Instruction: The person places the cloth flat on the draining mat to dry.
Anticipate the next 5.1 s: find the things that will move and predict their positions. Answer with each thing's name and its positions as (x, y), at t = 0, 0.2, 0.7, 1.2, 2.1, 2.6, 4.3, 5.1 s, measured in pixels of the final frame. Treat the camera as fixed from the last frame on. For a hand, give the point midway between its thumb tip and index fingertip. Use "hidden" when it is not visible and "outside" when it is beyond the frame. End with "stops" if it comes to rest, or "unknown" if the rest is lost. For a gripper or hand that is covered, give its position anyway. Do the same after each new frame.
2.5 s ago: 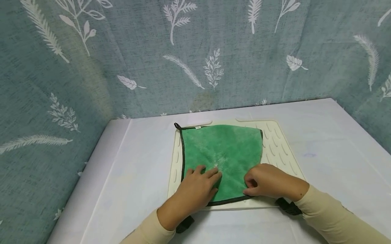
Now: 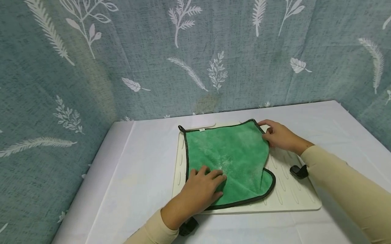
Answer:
right hand: (253, 129) (257, 129) (262, 149) (263, 172) (270, 179) (280, 185) (275, 179) (277, 181)

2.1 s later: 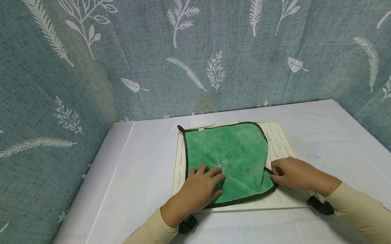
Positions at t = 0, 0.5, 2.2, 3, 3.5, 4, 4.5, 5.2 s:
right hand: (268, 177) (279, 182) (273, 177) (275, 179) (277, 179) (268, 179) (256, 195) (256, 198)

